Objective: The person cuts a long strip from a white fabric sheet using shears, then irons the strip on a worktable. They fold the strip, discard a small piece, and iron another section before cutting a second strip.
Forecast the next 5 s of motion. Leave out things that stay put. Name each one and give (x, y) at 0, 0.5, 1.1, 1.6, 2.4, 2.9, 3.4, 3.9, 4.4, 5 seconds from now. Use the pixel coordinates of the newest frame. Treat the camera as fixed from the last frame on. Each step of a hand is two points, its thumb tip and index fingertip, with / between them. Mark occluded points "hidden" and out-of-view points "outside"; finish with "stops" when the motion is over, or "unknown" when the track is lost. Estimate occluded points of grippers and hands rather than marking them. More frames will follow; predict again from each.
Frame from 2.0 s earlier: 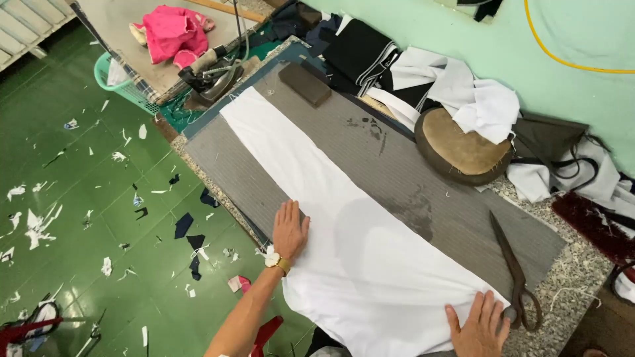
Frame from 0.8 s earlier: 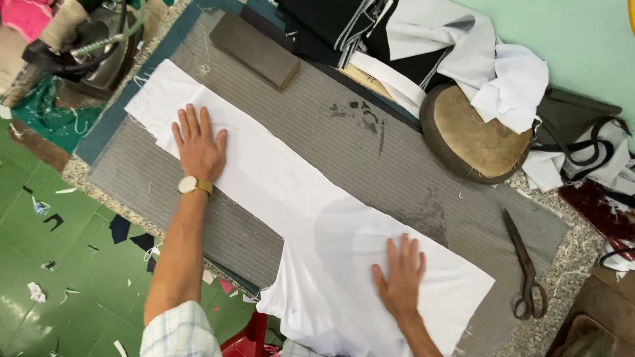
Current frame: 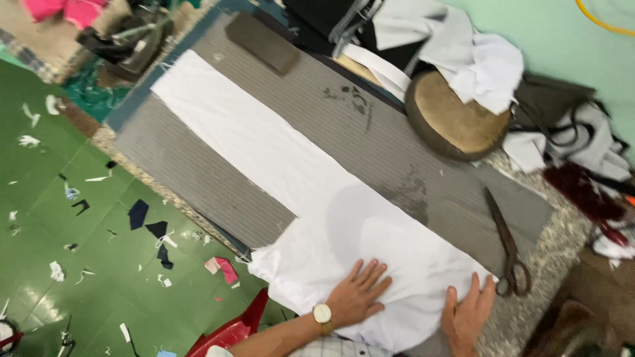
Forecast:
white fabric sheet: (342, 238) (336, 233) (346, 242) (354, 248) (338, 240) (329, 228) (309, 220) (328, 232) (333, 233) (336, 231)
left hand: (385, 306)/(391, 279) (402, 356)/(394, 334) outside (381, 304)/(377, 288) (266, 168)/(244, 152) (236, 113)/(220, 93) (277, 164)/(255, 140) (392, 340)/(388, 311) (404, 353)/(401, 341) (425, 355)/(431, 330)
right hand: (453, 290)/(475, 276) (464, 320)/(464, 324) (463, 329)/(470, 325) (501, 314)/(504, 305) (352, 306)/(350, 285) (285, 265)/(283, 241) (386, 248)/(390, 229) (431, 285)/(440, 252) (447, 292)/(457, 259) (444, 311)/(447, 271)

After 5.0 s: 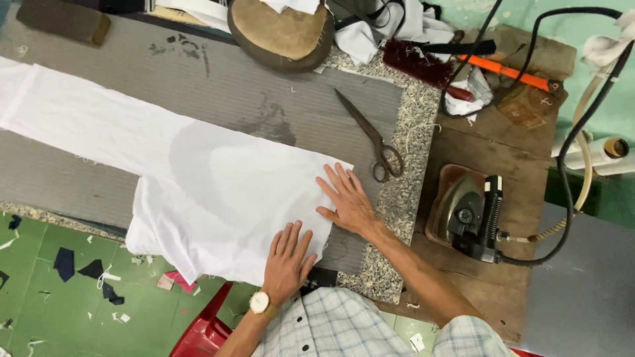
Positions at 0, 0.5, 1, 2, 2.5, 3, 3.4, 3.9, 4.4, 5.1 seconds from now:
large dark tailor's shears: (377, 142) (378, 141) (378, 141) (379, 227) (371, 223) stops
left hand: (316, 256)/(310, 231) (268, 229)/(247, 209) (309, 251)/(300, 229) (317, 268)/(315, 247) stops
right hand: (318, 210)/(317, 176) (385, 168)/(391, 154) (387, 171)/(389, 148) (396, 247)/(392, 228) (387, 243)/(383, 224) stops

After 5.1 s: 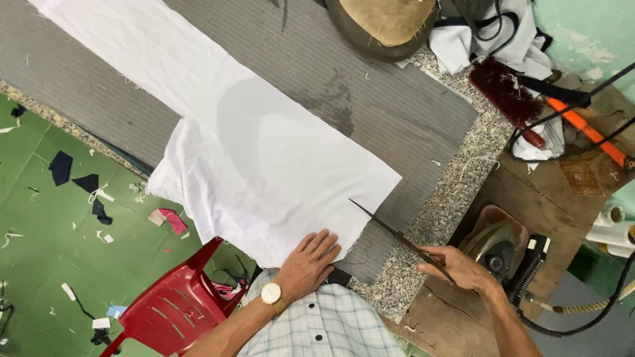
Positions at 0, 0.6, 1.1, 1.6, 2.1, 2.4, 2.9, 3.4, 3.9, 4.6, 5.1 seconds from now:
white fabric sheet: (256, 159) (256, 159) (256, 159) (256, 159) (256, 159) (256, 159) (247, 160) (244, 166) (242, 163) (224, 152) (217, 140)
large dark tailor's shears: (403, 239) (385, 224) (368, 212) (353, 202) (333, 188) (330, 188) (326, 185) (307, 171) (283, 158) (251, 139) (223, 125)
left hand: (335, 270)/(340, 247) (334, 270)/(338, 248) (334, 269)/(333, 250) (279, 218)/(274, 202) (271, 215)/(269, 202) (270, 214)/(268, 201) (267, 212)/(265, 200) (265, 212)/(264, 200) (262, 210)/(261, 202) (243, 201)/(241, 197) (193, 166)/(190, 156)
right hand: (417, 267)/(413, 247) (398, 251)/(392, 238) (381, 236)/(377, 221) (363, 226)/(366, 213) (340, 213)/(344, 200) (337, 213)/(340, 200) (333, 208)/(337, 199) (312, 193)/(316, 191) (285, 177)/(293, 177) (252, 159)/(264, 162) (224, 143)/(237, 150)

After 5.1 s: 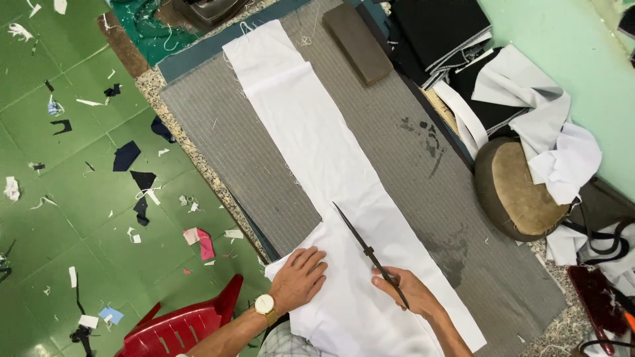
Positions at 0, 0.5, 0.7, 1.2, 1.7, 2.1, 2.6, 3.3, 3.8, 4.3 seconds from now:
white fabric sheet: (352, 258) (350, 247) (352, 239) (348, 238) (349, 237) (349, 230) (344, 220) (346, 234) (338, 226) (335, 204)
large dark tailor's shears: (369, 253) (355, 235) (351, 226) (338, 204) (323, 183) (316, 169) (297, 146) (300, 152) (299, 151) (295, 137)
left hand: (326, 276)/(326, 266) (325, 275)/(325, 265) (324, 275)/(325, 265) (324, 275)/(324, 263) (325, 273)/(326, 262) (326, 271)/(326, 264) (326, 262)/(318, 266) (323, 277)/(324, 269) (256, 141)/(254, 116) (237, 63)/(241, 36)
right hand: (373, 278)/(370, 277) (354, 256)/(361, 271) (350, 250)/(352, 251) (336, 224)/(339, 236) (321, 201)/(339, 217) (315, 186)/(322, 203) (295, 163)/(316, 181) (297, 170)/(316, 183) (298, 170)/(305, 183) (292, 151)/(299, 171)

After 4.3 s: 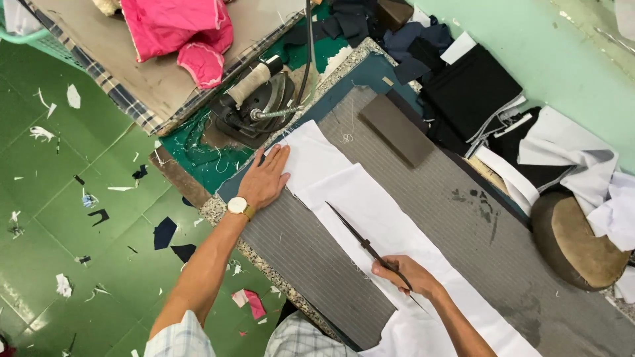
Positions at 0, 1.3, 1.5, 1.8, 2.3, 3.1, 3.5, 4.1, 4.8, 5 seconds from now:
white fabric sheet: (417, 302) (415, 287) (415, 286) (416, 286) (412, 278) (382, 261) stops
large dark tailor's shears: (366, 245) (367, 239) (366, 239) (367, 239) (366, 239) (361, 235) (348, 224) (334, 208) (314, 188) (311, 183)
left hand: (290, 174)/(288, 148) (306, 135)/(319, 125) (307, 133)/(314, 133) (307, 132)/(315, 132) (300, 132)/(310, 114) (329, 237)/(331, 228) (355, 280)/(357, 262) stops
right hand: (370, 265)/(376, 278) (370, 265)/(373, 269) (370, 265)/(373, 269) (371, 265)/(372, 267) (370, 265)/(374, 269) (364, 260)/(367, 267) (354, 246)/(365, 259) (339, 231)/(347, 241) (318, 209)/(340, 218) (314, 202)/(329, 214)

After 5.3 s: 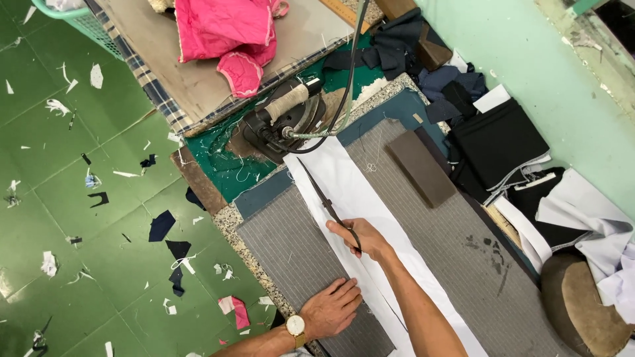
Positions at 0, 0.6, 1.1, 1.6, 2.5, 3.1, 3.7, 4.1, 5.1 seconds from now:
white fabric sheet: (395, 302) (395, 302) (395, 302) outside outside outside stops
large dark tailor's shears: (327, 204) (322, 203) outside outside outside outside stops
long white fabric strip: hidden hidden (399, 282) (399, 282) (399, 282) (404, 287) (418, 291) (440, 318) (423, 296)
left hand: (357, 316)/(362, 297) (359, 317)/(363, 298) (365, 317)/(368, 298) outside outside (401, 332)/(404, 310) (435, 342)/(441, 340) (418, 320)/(427, 302) (395, 248)/(394, 223)
right hand: (326, 222)/(335, 236) (318, 224)/(326, 234) outside outside outside outside outside outside outside

